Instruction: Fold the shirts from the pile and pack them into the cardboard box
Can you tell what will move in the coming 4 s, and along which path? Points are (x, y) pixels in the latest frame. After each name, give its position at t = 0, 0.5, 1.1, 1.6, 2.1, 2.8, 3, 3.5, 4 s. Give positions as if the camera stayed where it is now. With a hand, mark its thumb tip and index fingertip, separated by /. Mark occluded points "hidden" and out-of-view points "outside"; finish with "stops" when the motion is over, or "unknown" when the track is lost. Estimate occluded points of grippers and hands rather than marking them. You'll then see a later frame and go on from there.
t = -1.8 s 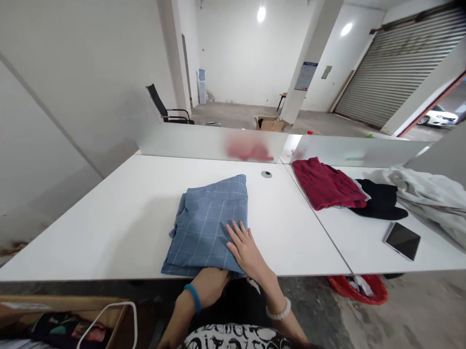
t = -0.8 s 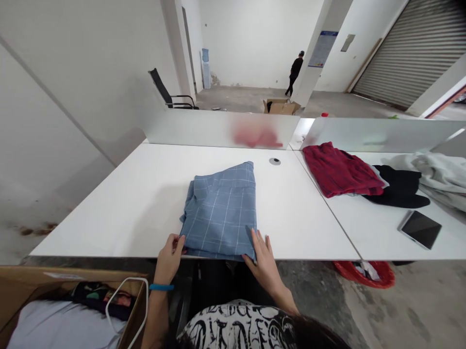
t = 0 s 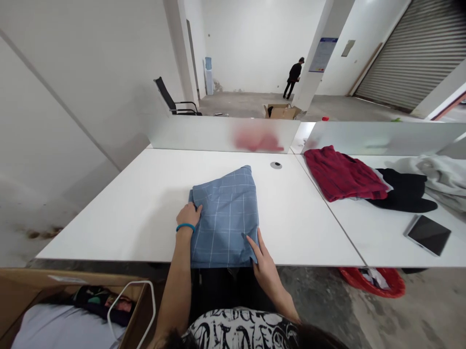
blue checked shirt: (225, 219) (222, 221) (220, 221) (221, 219) (220, 220) (221, 222) (221, 224) (221, 228) (221, 229)
left hand: (201, 203)/(196, 207) (191, 202)/(191, 205) (192, 203)/(186, 201) (196, 268)/(202, 252) (197, 252)/(199, 249) (238, 195)/(232, 183) (253, 195)/(248, 185) (250, 179)/(244, 169) (247, 180)/(243, 173)
right hand: (260, 261)/(248, 235) (262, 262)/(247, 236) (262, 264)/(245, 237) (263, 264)/(247, 236) (269, 263)/(250, 237) (269, 262)/(250, 237) (270, 264)/(251, 240) (242, 236)/(242, 219) (241, 238)/(242, 221)

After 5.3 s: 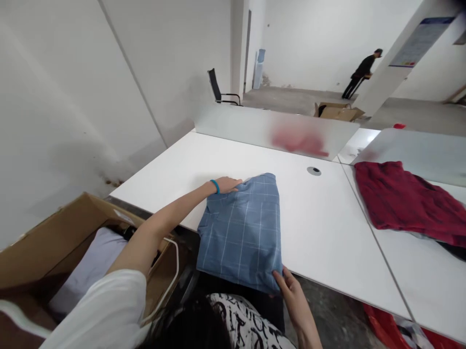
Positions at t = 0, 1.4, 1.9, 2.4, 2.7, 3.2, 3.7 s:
blue checked shirt: (242, 231) (98, 278) hidden hidden hidden hidden hidden
red plaid shirt: (408, 202) (408, 202) (408, 202) (408, 202) (408, 202) (408, 202) (398, 185)
left hand: (239, 191)/(240, 187) (129, 272)/(120, 267) unknown
right hand: (273, 271)/(267, 265) (129, 266)/(131, 264) (185, 272)/(173, 277) (317, 244)/(313, 240) (367, 241)/(361, 240) (383, 219)/(387, 215) (375, 198)/(373, 201)

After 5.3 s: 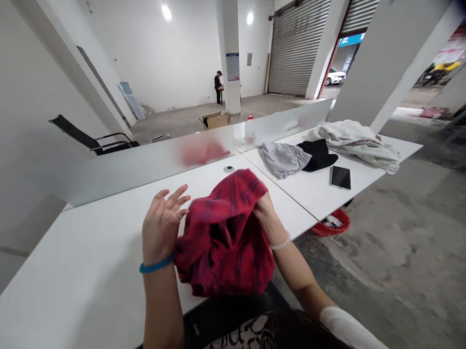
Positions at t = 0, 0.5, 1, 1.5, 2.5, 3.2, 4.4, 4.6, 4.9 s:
red plaid shirt: (224, 236) (225, 242) (207, 243) (212, 252) (211, 258) (205, 251) (210, 237) (214, 243) (216, 241)
left hand: (166, 197)/(172, 195) (208, 255)/(202, 241) (98, 232)/(105, 243) (190, 251)/(184, 253) (167, 273)/(168, 277) (62, 311)/(43, 322) (166, 197)/(153, 188) (178, 214)/(172, 211) (191, 214)/(182, 207)
right hand: (244, 175)/(240, 180) (235, 230)/(232, 216) (286, 187)/(281, 184) (246, 233)/(243, 228) (185, 212)/(185, 208) unknown

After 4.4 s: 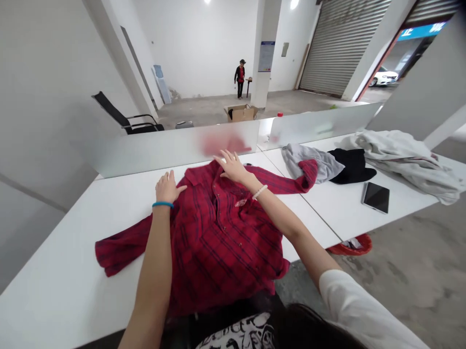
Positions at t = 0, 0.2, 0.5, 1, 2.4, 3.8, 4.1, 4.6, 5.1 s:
red plaid shirt: (222, 233) (225, 239) (226, 238) (222, 236) (226, 244) (216, 235) (216, 236) (216, 236) (215, 231)
left hand: (185, 185)/(174, 174) (194, 203)/(189, 199) (206, 205)/(197, 196) (202, 207)/(197, 199) (240, 313)/(237, 326) (233, 275)/(233, 260) (226, 272)/(231, 261) (227, 259)/(230, 253) (231, 261)/(225, 249)
right hand: (223, 173)/(217, 160) (242, 195)/(237, 187) (269, 218)/(268, 208) (283, 237)/(275, 218) (311, 255)/(304, 232) (202, 185)/(204, 184) (202, 190)/(206, 188) (196, 189)/(199, 187) (204, 182)/(202, 178)

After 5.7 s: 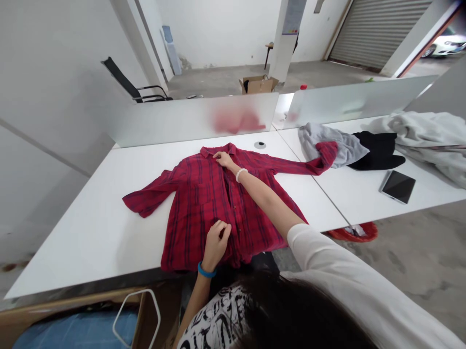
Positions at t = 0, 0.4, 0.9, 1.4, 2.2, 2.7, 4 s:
red plaid shirt: (224, 204) (224, 203) (227, 206) (233, 206) (233, 207) stops
left hand: (229, 225)/(229, 235) (236, 228)/(232, 235) (244, 230)/(242, 237) (184, 230)/(177, 233) (145, 197)/(148, 198) (130, 190)/(132, 183) (149, 195)/(140, 193)
right hand: (219, 160)/(213, 157) (218, 160)/(212, 157) (226, 161)/(218, 157) (229, 162)/(221, 158) (222, 166)/(223, 160) stops

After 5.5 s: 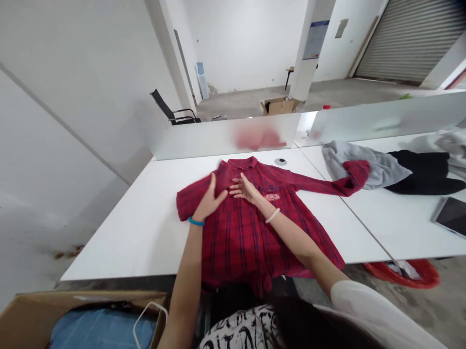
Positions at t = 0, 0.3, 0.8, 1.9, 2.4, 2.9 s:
red plaid shirt: (253, 221) (251, 220) (251, 222) (248, 217) (245, 217) (245, 212)
left hand: (225, 190)/(215, 173) (251, 215)/(255, 209) (211, 196)/(213, 186) (271, 206)/(271, 200) (269, 214)/(269, 202) (269, 214)/(268, 202)
right hand: (236, 176)/(231, 181) (235, 180)/(235, 178) (269, 176)/(270, 178) (367, 163)/(364, 163) (390, 206)/(392, 208) (414, 215)/(410, 212)

